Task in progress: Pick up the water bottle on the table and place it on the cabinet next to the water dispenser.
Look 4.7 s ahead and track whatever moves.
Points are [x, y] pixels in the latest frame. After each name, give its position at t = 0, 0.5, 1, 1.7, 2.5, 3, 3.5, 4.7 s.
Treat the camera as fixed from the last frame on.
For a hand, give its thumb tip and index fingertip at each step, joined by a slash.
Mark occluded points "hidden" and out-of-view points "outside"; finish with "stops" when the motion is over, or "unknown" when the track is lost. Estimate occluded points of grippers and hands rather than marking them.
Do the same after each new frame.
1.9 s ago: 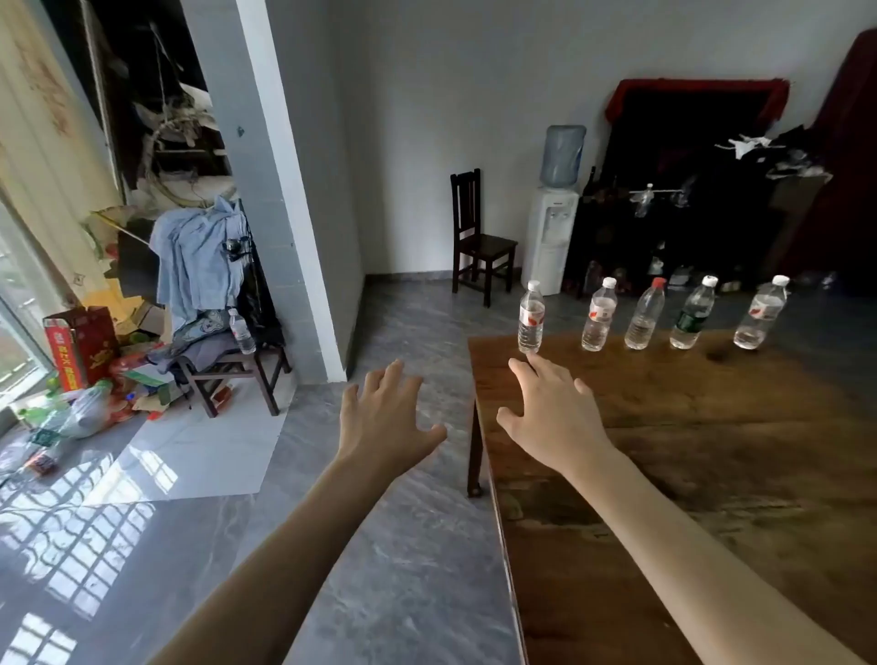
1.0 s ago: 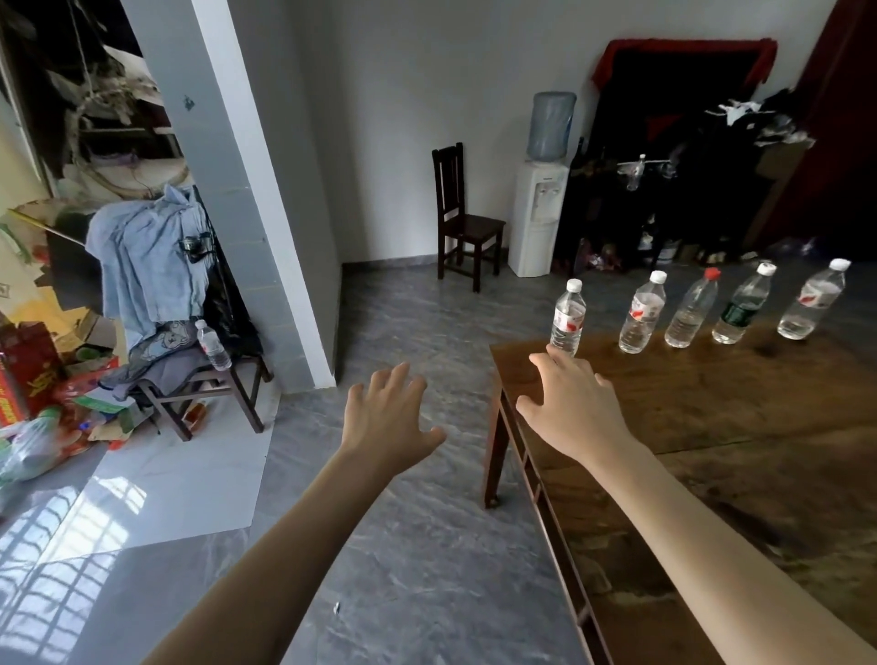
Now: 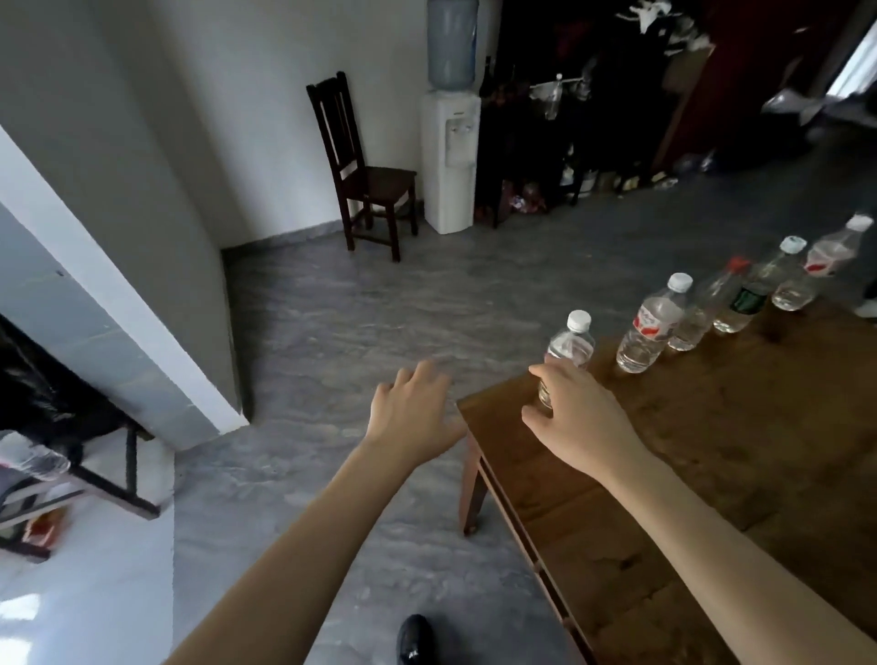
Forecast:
clear water bottle with white cap and red-white label: [566, 355] [566, 355] [566, 355] [562, 359] [496, 316] [447, 271] [345, 218] [353, 104]
left hand: [465, 416]/[451, 379] [487, 384]/[489, 358] [536, 378]/[537, 355] [567, 377]/[570, 338] [511, 331]/[496, 287] [469, 282]/[444, 237] [360, 224]/[337, 185] [357, 99]/[351, 78]
right hand: [524, 405]/[532, 365] [519, 403]/[530, 377] [553, 422]/[561, 403] [564, 410]/[569, 396] [516, 365]/[491, 379] [472, 329]/[446, 346] [385, 279]/[364, 297] [377, 154]/[364, 167]

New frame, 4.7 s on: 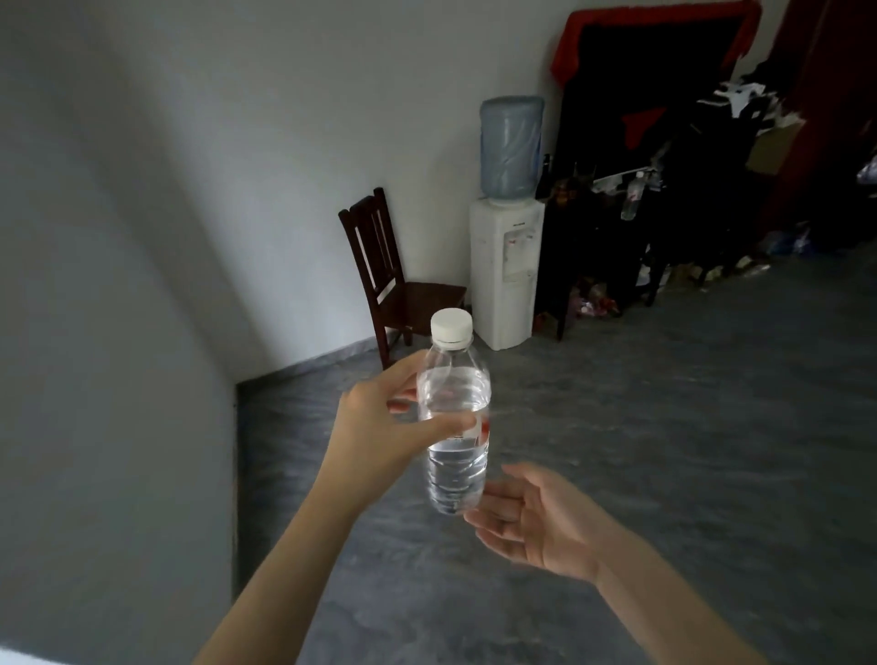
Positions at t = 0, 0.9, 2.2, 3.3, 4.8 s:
clear water bottle with white cap and red-white label: [454, 414] [446, 214] [553, 164] [572, 150] [560, 190]
left hand: [471, 422]/[451, 359] [453, 212]/[448, 183] [559, 162]/[556, 143] [577, 148]/[574, 134] [567, 185]/[557, 181]
right hand: [495, 476]/[464, 495] [477, 269]/[455, 287] [564, 198]/[549, 211] [578, 176]/[567, 185] [569, 203]/[564, 209]

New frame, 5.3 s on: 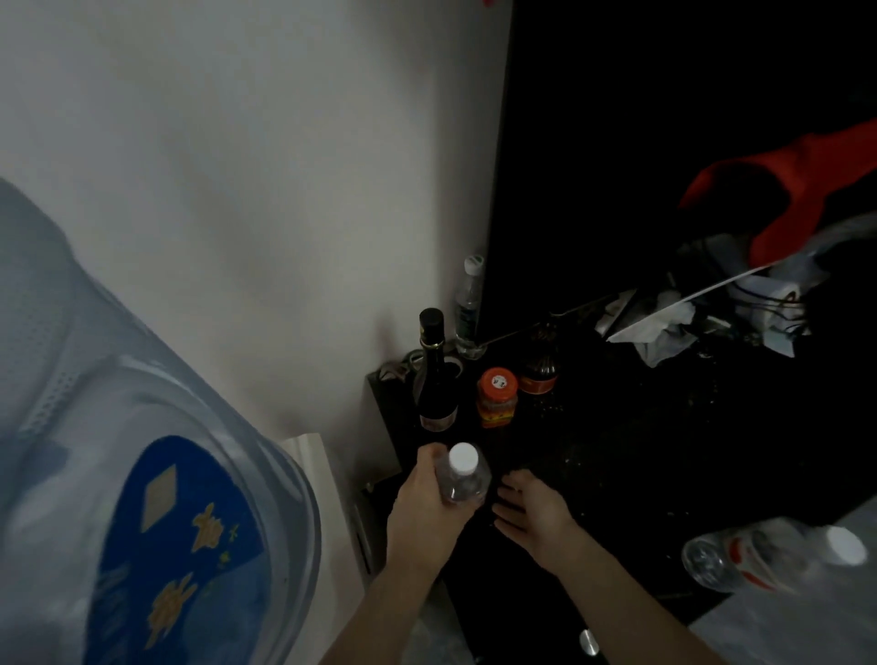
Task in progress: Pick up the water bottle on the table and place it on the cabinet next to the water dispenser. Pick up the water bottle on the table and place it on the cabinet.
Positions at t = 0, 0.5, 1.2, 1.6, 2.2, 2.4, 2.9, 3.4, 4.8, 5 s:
left hand: [494, 495]/[454, 455] [458, 550]/[457, 475] outside unknown
right hand: [510, 474]/[499, 481] [509, 520]/[527, 457] unknown

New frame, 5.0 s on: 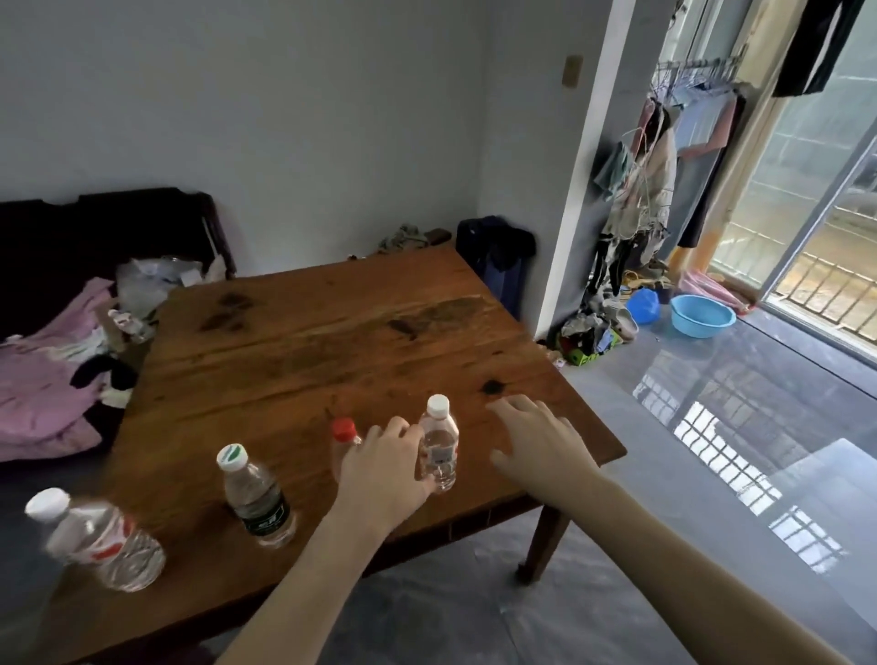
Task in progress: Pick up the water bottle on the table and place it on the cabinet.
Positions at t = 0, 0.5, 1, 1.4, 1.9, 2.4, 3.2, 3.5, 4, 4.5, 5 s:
clear water bottle with white cap and red-white label: [438, 444] [438, 444] [438, 444] [441, 443] [460, 364] [492, 334] [601, 322] [670, 388] outside hidden hidden
left hand: [440, 469]/[426, 421] [445, 433]/[420, 386] [447, 461]/[420, 414] [458, 470]/[444, 436] [481, 390]/[461, 339] [505, 363]/[500, 307] [614, 340]/[599, 289] [682, 421]/[684, 359] outside unknown
right hand: [491, 447]/[484, 397] [470, 410]/[458, 382] [462, 421]/[453, 398] [477, 451]/[473, 437] [495, 411]/[471, 432] [531, 370]/[492, 394] [632, 374]/[581, 392] [711, 461]/[645, 466] outside unknown

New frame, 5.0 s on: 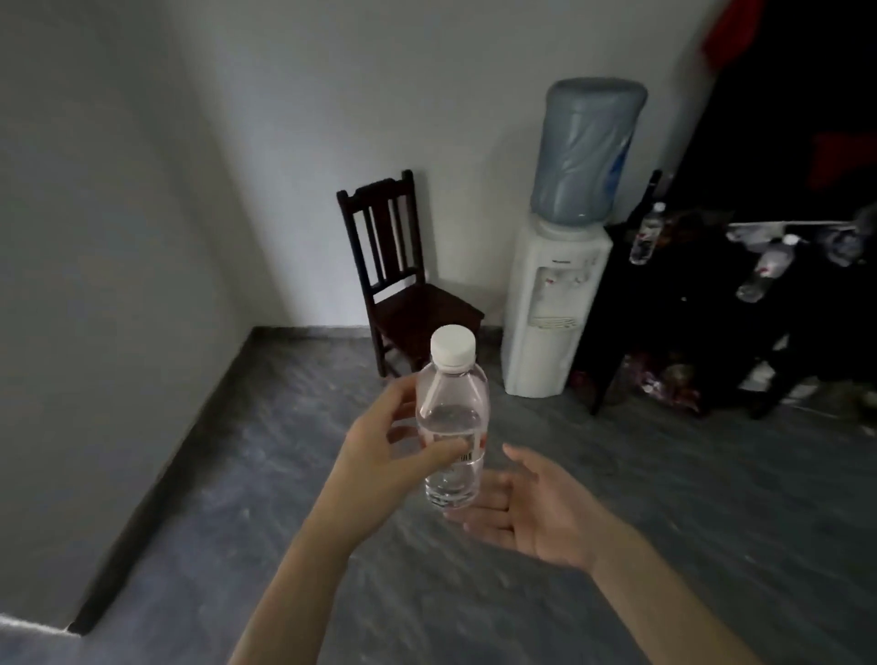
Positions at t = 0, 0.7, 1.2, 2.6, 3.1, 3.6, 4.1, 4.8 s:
clear water bottle with white cap and red-white label: [452, 418] [663, 391] [703, 351] [701, 199] [703, 207] [697, 217] [699, 229] [692, 231]
left hand: [462, 446]/[443, 389] [669, 419]/[665, 353] [707, 372]/[704, 318] [704, 204]/[704, 184] [709, 209]/[704, 195] [705, 217]/[695, 210] [707, 229]/[694, 224] [697, 232]/[686, 222]
right hand: [498, 450]/[457, 485] [668, 446]/[617, 455] [707, 415]/[658, 425] [699, 248]/[675, 257] [707, 251]/[685, 256] [701, 256]/[686, 256] [695, 260]/[685, 262] [692, 255]/[680, 265]

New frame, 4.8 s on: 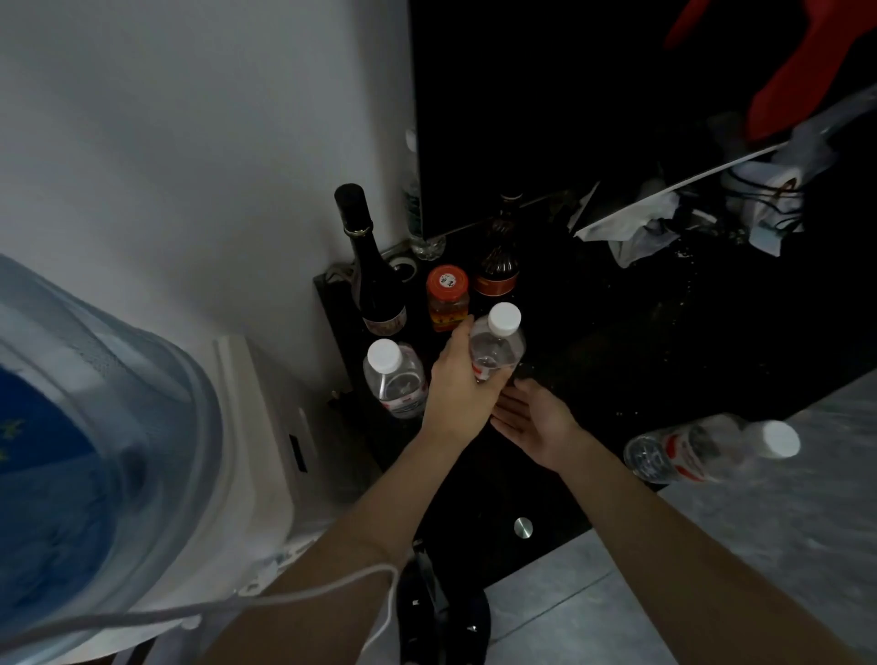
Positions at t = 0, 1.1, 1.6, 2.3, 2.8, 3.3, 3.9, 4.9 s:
left hand: [509, 365]/[476, 319] [399, 612]/[338, 451] unknown
right hand: [512, 380]/[494, 391] [447, 581]/[443, 449] unknown

